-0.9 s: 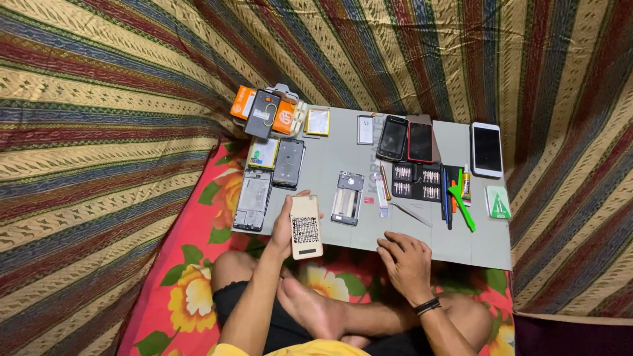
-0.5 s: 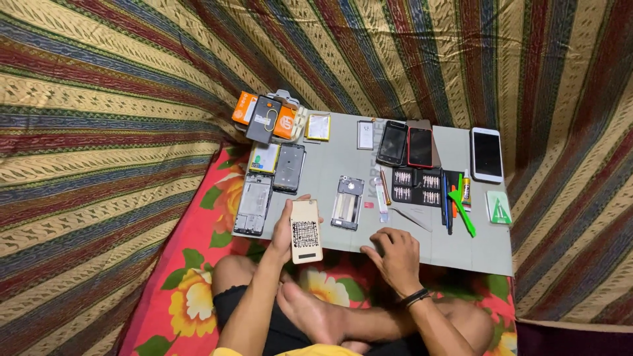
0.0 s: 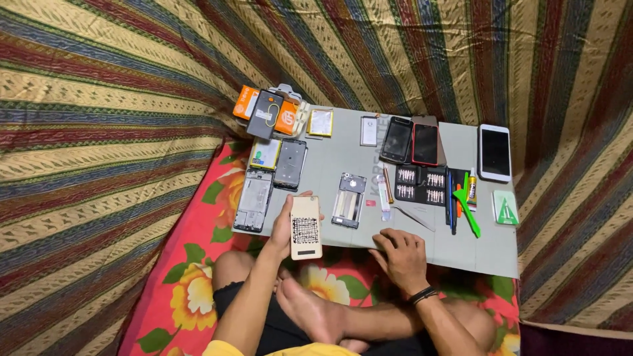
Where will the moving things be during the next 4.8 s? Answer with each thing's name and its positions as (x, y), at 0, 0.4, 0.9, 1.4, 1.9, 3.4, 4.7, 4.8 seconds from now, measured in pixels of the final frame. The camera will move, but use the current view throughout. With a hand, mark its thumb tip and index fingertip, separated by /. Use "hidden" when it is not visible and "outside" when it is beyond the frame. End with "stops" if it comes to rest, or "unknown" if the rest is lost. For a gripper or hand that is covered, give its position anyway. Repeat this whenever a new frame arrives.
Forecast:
right hand: (371, 249)/(375, 236) (366, 247)/(378, 233) (370, 249)/(375, 232) (367, 250)/(376, 231) (368, 249)/(375, 231) (389, 220)/(390, 233) (377, 218)/(378, 211) (370, 228)/(367, 223)

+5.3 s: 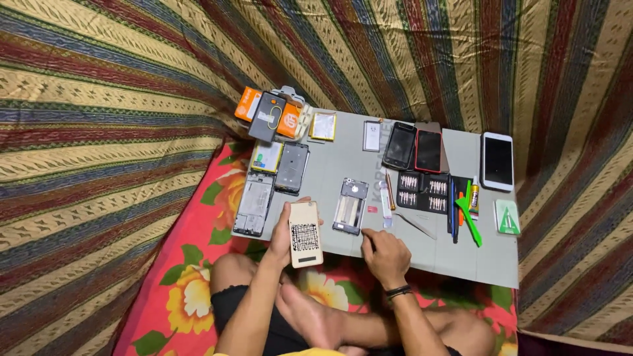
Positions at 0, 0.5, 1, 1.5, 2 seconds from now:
beige phone with black patterned back: (305, 234) (308, 232) (330, 227) (340, 231) (356, 221)
left hand: (285, 205)/(308, 200) (288, 203)/(309, 199) (307, 202)/(322, 191) (314, 214)/(319, 196) (316, 217)/(313, 191)
right hand: (367, 235)/(365, 232) (369, 238)/(366, 233) (364, 244)/(373, 221) (344, 259)/(359, 222) (361, 246)/(379, 212)

